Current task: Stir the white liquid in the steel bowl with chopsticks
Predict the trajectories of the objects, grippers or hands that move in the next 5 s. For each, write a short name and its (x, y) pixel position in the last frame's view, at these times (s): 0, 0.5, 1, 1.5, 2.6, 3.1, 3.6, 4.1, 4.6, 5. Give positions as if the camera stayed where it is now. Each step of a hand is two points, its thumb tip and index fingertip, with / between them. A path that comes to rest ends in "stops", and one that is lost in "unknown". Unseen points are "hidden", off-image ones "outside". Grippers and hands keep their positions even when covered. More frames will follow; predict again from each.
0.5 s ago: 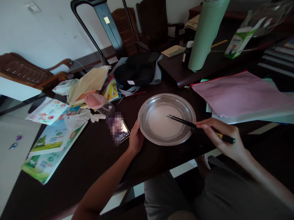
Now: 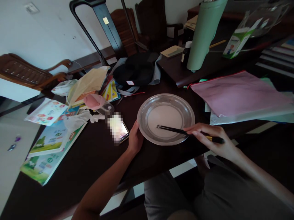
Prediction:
pair of black chopsticks: (191, 133) (214, 135) (195, 127) (190, 133) (202, 128) (188, 132) (215, 135) (199, 127) (190, 131) (214, 132)
right hand: (193, 133)/(188, 135) (213, 126)/(206, 134) (197, 128)/(191, 128) (193, 132)/(188, 135) (203, 127)/(196, 129) (192, 132)/(186, 133) (214, 127)/(206, 133) (200, 127)/(194, 128) (193, 131)/(187, 133) (213, 126)/(205, 131)

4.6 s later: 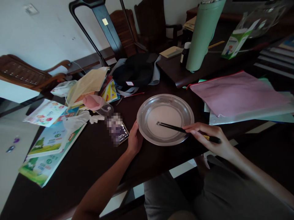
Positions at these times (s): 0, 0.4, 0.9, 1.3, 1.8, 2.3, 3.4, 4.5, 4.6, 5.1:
pair of black chopsticks: (189, 131) (213, 133) (188, 128) (211, 138) (200, 128) (191, 133) (212, 133) (189, 133) (189, 128) (199, 137)
right hand: (192, 132)/(186, 133) (212, 126)/(205, 132) (192, 131)/(186, 130) (211, 129)/(203, 138) (201, 128)/(195, 130) (194, 133)/(188, 135) (212, 127)/(203, 133) (192, 132)/(186, 134) (191, 131)/(185, 131) (200, 132)/(194, 138)

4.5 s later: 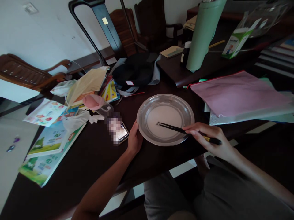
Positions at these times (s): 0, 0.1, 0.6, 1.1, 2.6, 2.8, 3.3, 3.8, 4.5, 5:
pair of black chopsticks: (189, 133) (189, 128) (199, 137) (213, 133) (205, 130) (215, 138) (197, 127) (186, 131) (196, 136) (212, 132)
right hand: (193, 132)/(187, 134) (192, 131)/(186, 131) (200, 132)/(194, 138) (213, 126)/(205, 133) (206, 127)/(198, 130) (215, 130)/(206, 138) (198, 128)/(192, 130) (190, 133)/(185, 134) (198, 133)/(192, 137) (212, 126)/(204, 131)

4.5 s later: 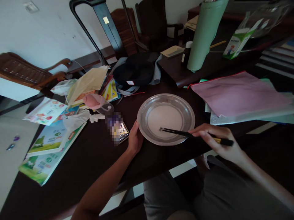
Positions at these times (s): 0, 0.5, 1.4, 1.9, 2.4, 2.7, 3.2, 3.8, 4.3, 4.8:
pair of black chopsticks: (197, 136) (212, 132) (209, 137) (198, 127) (187, 133) (199, 128) (186, 132) (212, 138) (194, 128) (190, 133)
right hand: (199, 133)/(192, 137) (212, 126)/(204, 131) (209, 130)/(201, 137) (199, 128)/(193, 129) (189, 134)/(185, 135) (200, 128)/(194, 129) (189, 134)/(185, 135) (212, 131)/(204, 139) (196, 129)/(191, 130) (193, 133)/(188, 135)

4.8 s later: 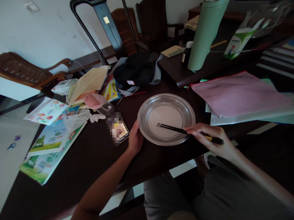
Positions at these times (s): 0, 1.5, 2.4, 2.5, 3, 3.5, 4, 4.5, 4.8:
pair of black chopsticks: (191, 133) (208, 138) (208, 138) (199, 136) (209, 131) (187, 127) (207, 136) (203, 127) (203, 136)
right hand: (193, 133)/(188, 135) (211, 132)/(202, 139) (210, 131)/(202, 139) (200, 132)/(194, 138) (210, 127)/(202, 131) (190, 130)/(185, 130) (209, 129)/(201, 137) (205, 125)/(198, 128) (204, 130)/(197, 136)

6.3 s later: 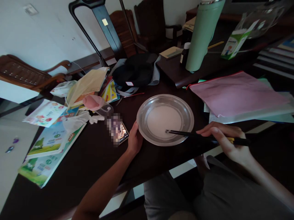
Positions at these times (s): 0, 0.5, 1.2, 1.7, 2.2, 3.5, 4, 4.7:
pair of black chopsticks: (208, 136) (204, 129) (205, 130) (190, 127) (195, 133) (204, 136) (206, 129) (203, 127)
right hand: (208, 129)/(201, 138) (206, 126)/(199, 130) (206, 126)/(200, 130) (193, 128)/(187, 128) (198, 130)/(191, 134) (205, 130)/(199, 137) (207, 126)/(201, 130) (204, 125)/(198, 128)

